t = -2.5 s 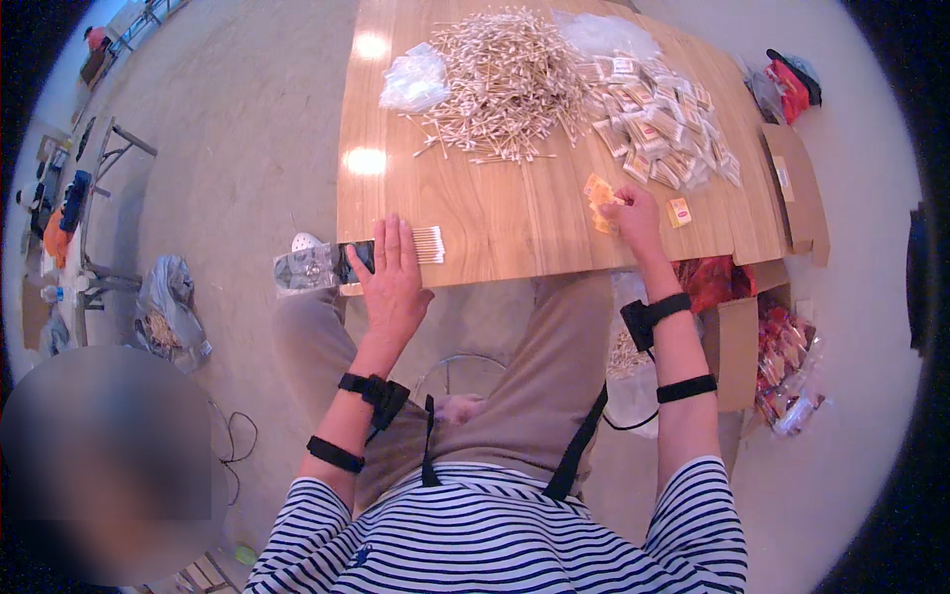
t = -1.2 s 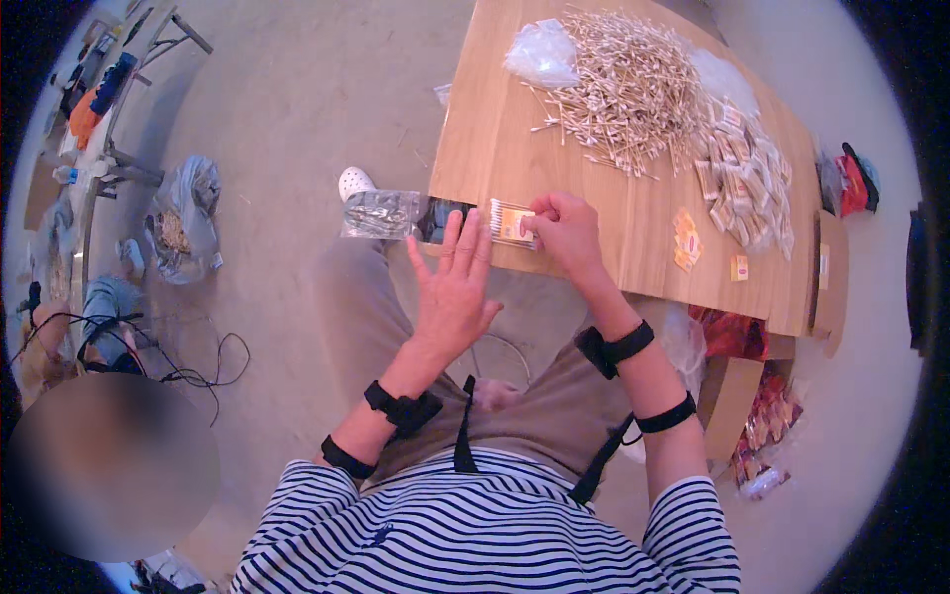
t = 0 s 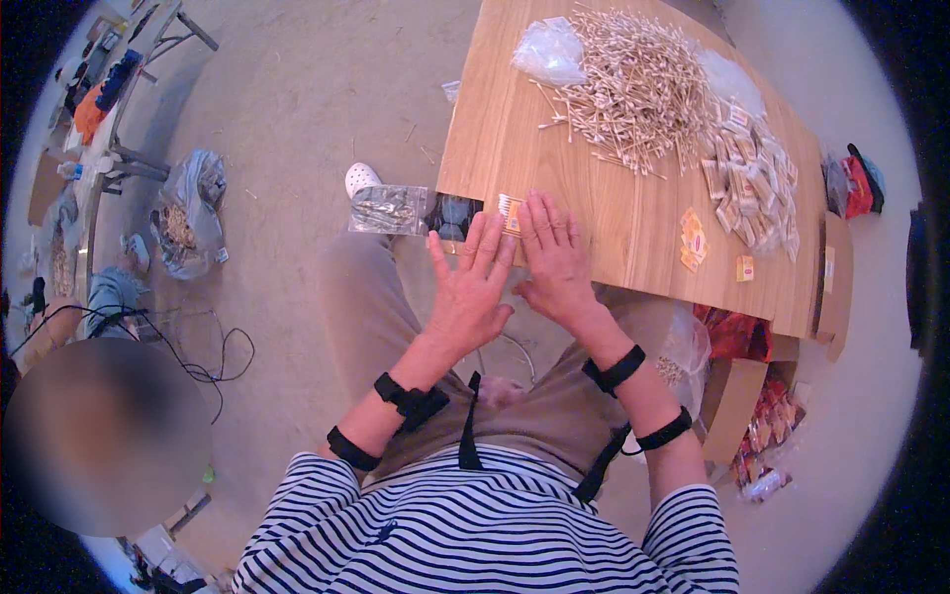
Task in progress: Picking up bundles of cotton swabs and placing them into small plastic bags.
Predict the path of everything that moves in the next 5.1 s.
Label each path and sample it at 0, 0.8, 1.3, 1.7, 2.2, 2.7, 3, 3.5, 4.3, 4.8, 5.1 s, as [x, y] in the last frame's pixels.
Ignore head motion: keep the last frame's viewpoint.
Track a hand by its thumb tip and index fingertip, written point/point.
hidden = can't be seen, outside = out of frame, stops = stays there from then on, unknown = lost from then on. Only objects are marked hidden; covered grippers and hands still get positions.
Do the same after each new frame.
yellow paper label: [515, 217] [516, 216] [518, 218] [526, 220] [526, 219] [517, 216] [511, 219] [516, 219] [506, 219] [461, 215] [438, 212]
flat bundle of cotton swabs: [520, 218] [521, 218] [522, 219] [518, 218] [521, 219] [516, 216] [513, 219] [519, 221] [509, 220] [463, 216] [441, 214]
left hand: [504, 309]/[512, 240] [500, 297]/[491, 208] unknown
right hand: [525, 281]/[525, 207] [520, 281]/[526, 207] [526, 273]/[524, 207] [519, 277]/[546, 201] [527, 277]/[554, 204] [516, 266]/[535, 195] [515, 257]/[526, 196] [511, 263]/[528, 197] [496, 273]/[522, 197] [463, 263]/[472, 195] [445, 252]/[448, 193]

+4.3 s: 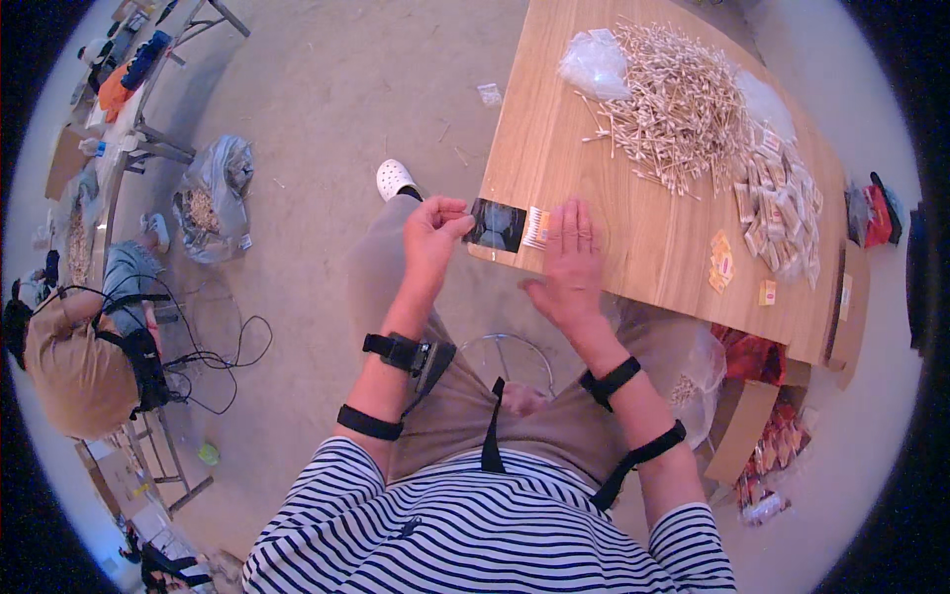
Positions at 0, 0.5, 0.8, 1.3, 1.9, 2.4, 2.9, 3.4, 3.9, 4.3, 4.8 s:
yellow paper label: [543, 229] [499, 221] [476, 217] [468, 215] [459, 212] [458, 214] [471, 215] stops
flat bundle of cotton swabs: [546, 230] [500, 223] [479, 219] [470, 216] [459, 212] [461, 215] [474, 217] [471, 216] [469, 217] stops
left hand: [468, 222]/[463, 208] [454, 209]/[455, 198] [460, 214]/[463, 204] [447, 207]/[444, 200] [428, 238]/[418, 241] [435, 190]/[439, 194] [450, 193]/[448, 198] [448, 190]/[446, 199] [451, 194]/[451, 198] [445, 194]/[454, 198] [434, 184]/[437, 186]
right hand: [529, 281]/[560, 208] [497, 269]/[512, 203] [480, 257]/[488, 199] [459, 244]/[468, 190] [456, 253]/[473, 191] [461, 245]/[471, 191] [472, 265]/[516, 194] [464, 280]/[506, 210] [468, 271]/[495, 197] stops

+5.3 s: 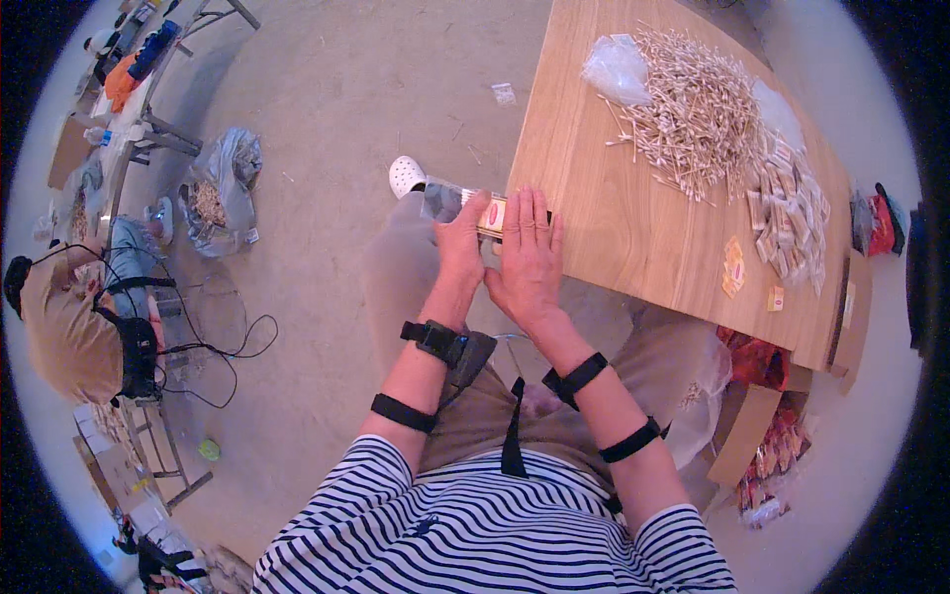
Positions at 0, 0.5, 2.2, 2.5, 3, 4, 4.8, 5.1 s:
left hand: [481, 195]/[473, 194] [483, 195]/[479, 195] [479, 195]/[474, 195] [482, 195]/[481, 196] [470, 195]/[480, 204] [576, 291]/[569, 287] [630, 165]/[614, 117] [641, 182]/[627, 136]
right hand: [493, 264]/[518, 195] [505, 278]/[547, 211] [508, 196]/[506, 182] [495, 191]/[494, 188] [497, 187]/[497, 189] [682, 265]/[728, 249] [627, 225]/[657, 194] [626, 227]/[657, 194]

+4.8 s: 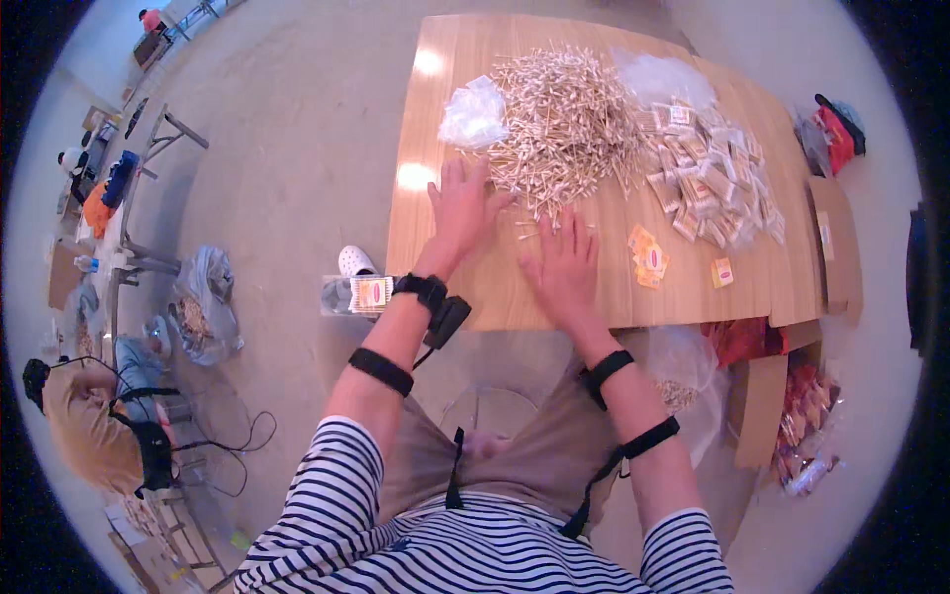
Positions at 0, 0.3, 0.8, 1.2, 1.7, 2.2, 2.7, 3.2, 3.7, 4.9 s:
handful of loose cotton swabs: hidden hidden hidden [590, 81] [611, 58] [561, 164] [564, 176] hidden hidden hidden
left hand: [509, 202]/[483, 163] [529, 214]/[505, 175] [514, 258]/[494, 211] unknown
right hand: [526, 259]/[548, 219] [526, 261]/[547, 219] [564, 185]/[601, 155] [561, 116]/[592, 61] [610, 84]/[602, 54] [566, 198]/[555, 171] [572, 213]/[553, 183] [551, 217]/[553, 189] [594, 231]/[595, 220] [518, 252]/[523, 249]

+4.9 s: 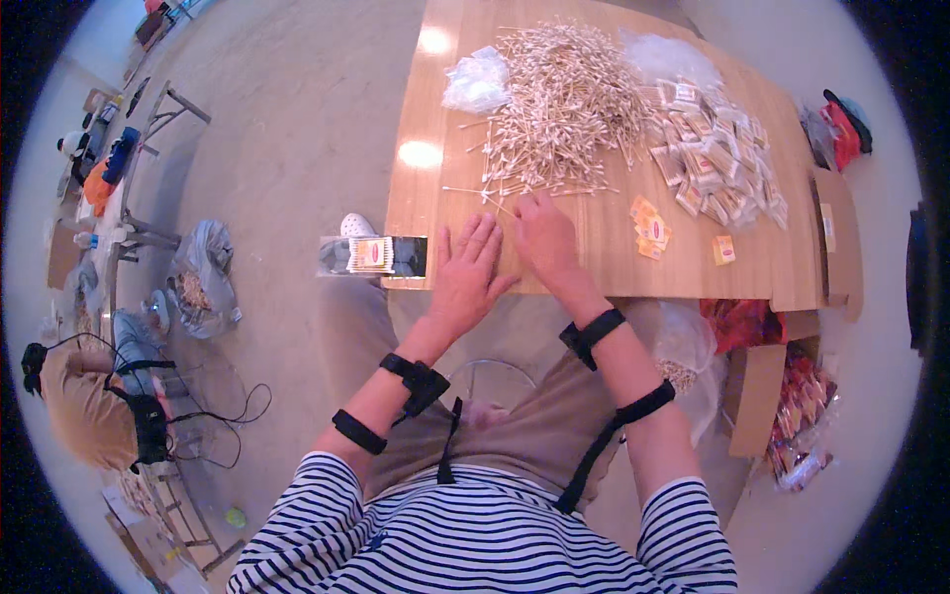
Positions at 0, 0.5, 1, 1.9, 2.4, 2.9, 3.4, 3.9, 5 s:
small row of cotton swabs: [506, 212] [504, 235] [499, 249] [512, 245] [512, 246] [511, 247] [515, 246] [510, 244] [505, 248]
left hand: [513, 279]/[495, 228] [491, 292]/[501, 254] [487, 250]/[487, 223] [519, 277]/[509, 231] unknown
right hand: [518, 220]/[524, 216] [528, 222]/[526, 221] [522, 247]/[525, 245] [575, 210]/[573, 207] [536, 225]/[535, 225] [532, 223]/[528, 214] [553, 210]/[556, 208] [538, 232]/[540, 233] [528, 239]/[526, 225]

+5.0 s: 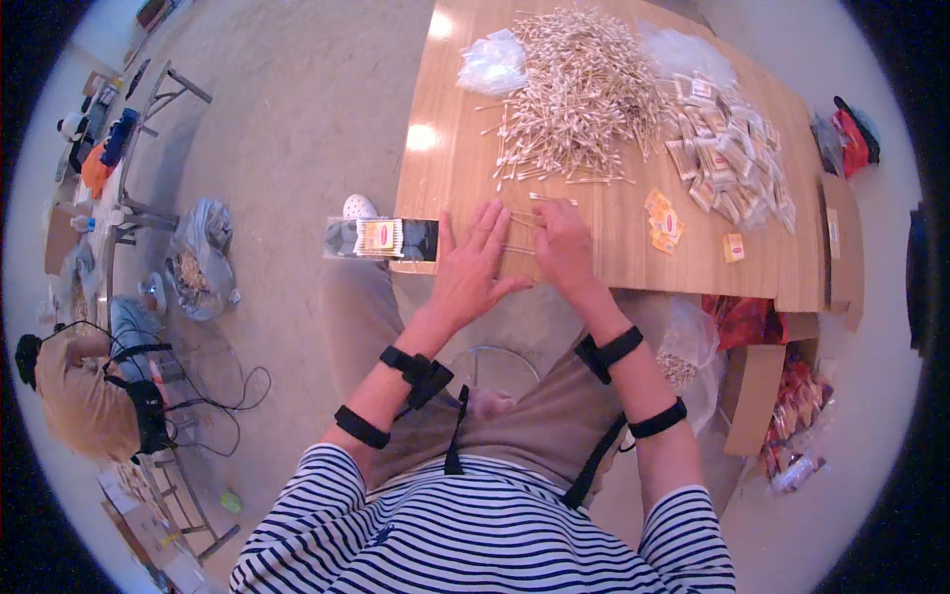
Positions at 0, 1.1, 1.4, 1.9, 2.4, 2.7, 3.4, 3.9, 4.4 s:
small row of cotton swabs: [517, 235] [527, 245] [529, 240] [531, 238] [533, 239] [533, 241] [534, 245] [542, 237] [538, 235]
left hand: [526, 284]/[503, 210] [534, 303]/[526, 222] stops
right hand: [540, 226]/[538, 212] [566, 209]/[565, 203] [565, 212]/[562, 204] [565, 202]/[565, 198] [575, 204]/[579, 203] [579, 215]/[585, 206] [504, 172]/[523, 172] [549, 148]/[557, 148] [562, 197]/[562, 196]

